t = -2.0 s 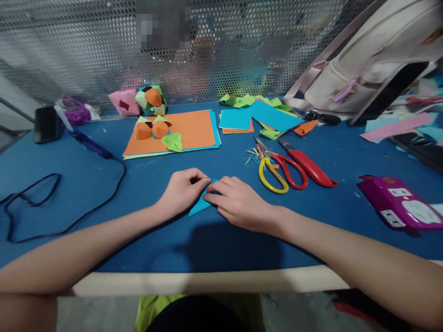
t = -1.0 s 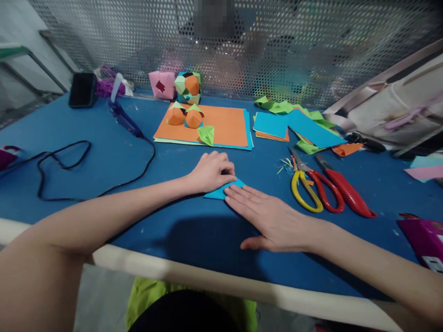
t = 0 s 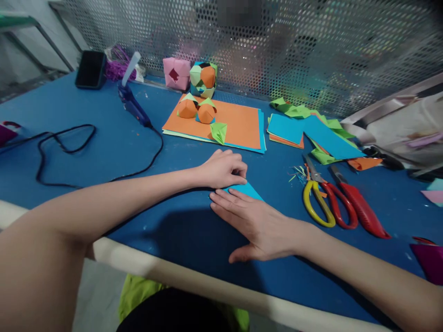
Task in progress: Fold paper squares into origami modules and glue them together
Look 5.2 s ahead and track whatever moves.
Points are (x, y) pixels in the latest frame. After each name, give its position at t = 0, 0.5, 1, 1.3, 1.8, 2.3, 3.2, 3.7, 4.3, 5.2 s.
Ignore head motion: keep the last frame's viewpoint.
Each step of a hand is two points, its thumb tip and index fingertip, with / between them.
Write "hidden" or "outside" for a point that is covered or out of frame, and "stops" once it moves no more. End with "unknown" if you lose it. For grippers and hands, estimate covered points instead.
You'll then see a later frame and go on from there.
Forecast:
blue origami paper square: (244, 191) (242, 194) (244, 195) (239, 192) (258, 193) (258, 231) (258, 233) (255, 230) (272, 168) (271, 188)
left hand: (245, 181)/(238, 183) (245, 181)/(238, 182) (244, 180)/(238, 181) (244, 180)/(238, 181) (266, 176)/(257, 180) (239, 270)/(243, 250) (237, 244)/(236, 221) (224, 230)/(220, 212) (246, 161)/(236, 150) (263, 187)/(270, 191)
right hand: (228, 264)/(210, 207) (234, 276)/(208, 217) (224, 271)/(209, 213) (238, 268)/(226, 207) (278, 199)/(278, 173) (293, 241)/(266, 212) (272, 260)/(272, 219) (279, 252)/(276, 223) (281, 189)/(284, 206) (284, 194)/(280, 204)

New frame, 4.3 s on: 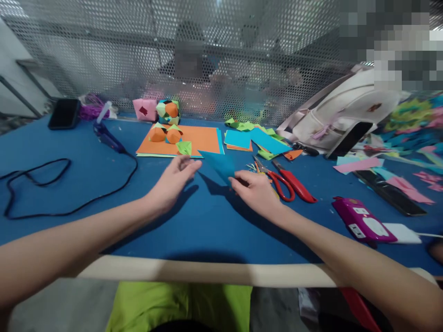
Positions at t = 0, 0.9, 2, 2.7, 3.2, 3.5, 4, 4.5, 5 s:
blue origami paper square: (221, 166) (222, 180) (216, 192) (215, 192) (220, 197) (221, 204) (221, 203) (221, 208) (220, 207)
left hand: (200, 163)/(196, 158) (216, 179)/(222, 182) (201, 178)/(209, 173) (212, 183)/(207, 177) (216, 182)/(213, 186) (215, 182)/(210, 192) (213, 177)/(209, 188) (226, 191)/(222, 191) (217, 180)/(222, 189)
right hand: (231, 180)/(236, 192) (230, 181)/(234, 191) (235, 190)/(223, 185) (239, 194)/(221, 184) (229, 188)/(228, 193) (226, 191)/(227, 198) (227, 194)/(230, 202) (224, 196)/(229, 206) (224, 196)/(226, 203)

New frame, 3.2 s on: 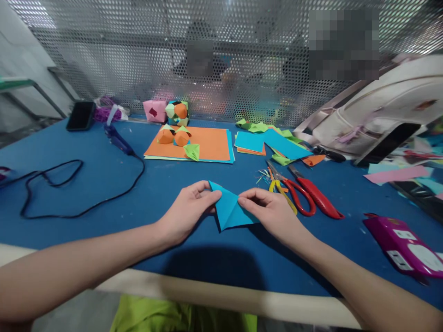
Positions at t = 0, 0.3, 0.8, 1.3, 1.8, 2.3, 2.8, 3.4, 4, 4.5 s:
blue origami paper square: (228, 209) (229, 217) (229, 216) (228, 223) (227, 221) (227, 218) (217, 207) (208, 191) (230, 193) (236, 201)
left hand: (224, 193)/(221, 196) (223, 192)/(217, 202) (221, 187)/(216, 198) (235, 204)/(230, 202) (225, 190)/(230, 201) (231, 197)/(227, 204) (219, 186)/(216, 194) (203, 175)/(203, 180) (226, 206)/(227, 191) (227, 206)/(227, 200)
right hand: (239, 199)/(237, 204) (235, 203)/(236, 210) (236, 207)/(239, 215) (233, 209)/(238, 219) (233, 208)/(235, 216) (233, 203)/(246, 217) (235, 205)/(256, 221) (245, 194)/(248, 198) (241, 195)/(252, 210) (241, 197)/(241, 198)

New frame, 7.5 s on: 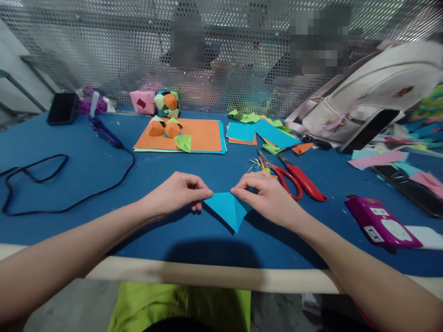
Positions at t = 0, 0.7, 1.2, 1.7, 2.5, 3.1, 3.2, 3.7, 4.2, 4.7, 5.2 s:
blue origami paper square: (230, 208) (224, 196) (221, 188) (219, 189) (219, 195) (214, 182) (215, 185) (215, 187) (215, 189) (217, 193) (219, 197)
left hand: (215, 193)/(209, 200) (207, 182)/(198, 187) (210, 193)/(212, 168) (206, 171)/(204, 187) (211, 183)/(210, 185) (208, 181)/(208, 172) (208, 182)/(210, 172) (207, 176)/(216, 171) (208, 175)/(216, 173) (212, 178)/(219, 180) (217, 181)/(219, 182)
right hand: (231, 190)/(238, 200) (240, 181)/(258, 194) (239, 174)/(244, 191) (230, 186)/(228, 177) (229, 184)/(233, 184) (226, 189)/(228, 178) (225, 189)/(226, 179) (223, 189)/(224, 184) (228, 180)/(227, 183) (229, 180)/(230, 186) (227, 182)/(226, 186)

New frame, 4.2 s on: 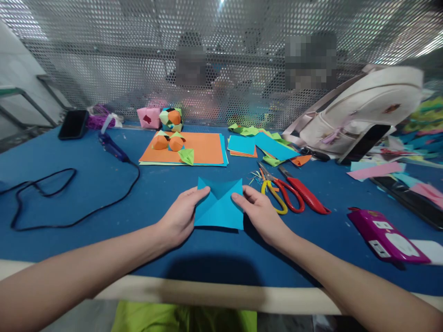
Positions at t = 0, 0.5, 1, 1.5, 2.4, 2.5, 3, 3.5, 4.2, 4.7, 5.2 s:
blue origami paper square: (219, 203) (221, 207) (223, 211) (225, 216) (222, 218) (222, 219) (219, 227) (221, 231) (221, 228) (222, 231) (222, 233)
left hand: (212, 189)/(219, 187) (216, 192)/(222, 194) (221, 195)/(222, 196) (225, 200)/(220, 205) (224, 203)/(225, 208) (224, 204)/(225, 208) (222, 206)/(223, 210) (223, 207)/(222, 213) (219, 213)/(219, 214) (219, 216)/(222, 216) (220, 213)/(220, 219)
right hand: (231, 194)/(231, 197) (232, 194)/(233, 199) (231, 197)/(230, 200) (232, 201)/(227, 205) (226, 210)/(231, 211) (228, 209)/(232, 212) (227, 212)/(230, 216) (227, 213)/(229, 216) (227, 213)/(226, 216) stops

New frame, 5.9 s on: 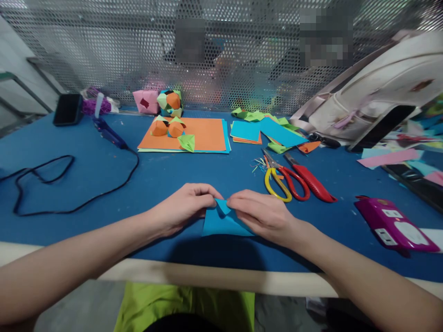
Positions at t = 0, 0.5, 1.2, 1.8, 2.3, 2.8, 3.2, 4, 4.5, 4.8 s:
left hand: (220, 205)/(224, 203) (223, 213)/(220, 210) (218, 208)/(219, 209) (218, 206)/(222, 205) (217, 202)/(223, 207) (219, 203)/(224, 203) (219, 204)/(222, 207) (222, 206)/(223, 210) (221, 205)/(226, 209) (221, 209)/(223, 211)
right hand: (239, 210)/(227, 212) (234, 217)/(225, 221) (227, 218)/(221, 208) (227, 205)/(227, 212) (227, 204)/(226, 210) (229, 204)/(224, 209) (228, 206)/(223, 208) (230, 207)/(226, 212) (233, 208)/(227, 214) (233, 210)/(226, 214)

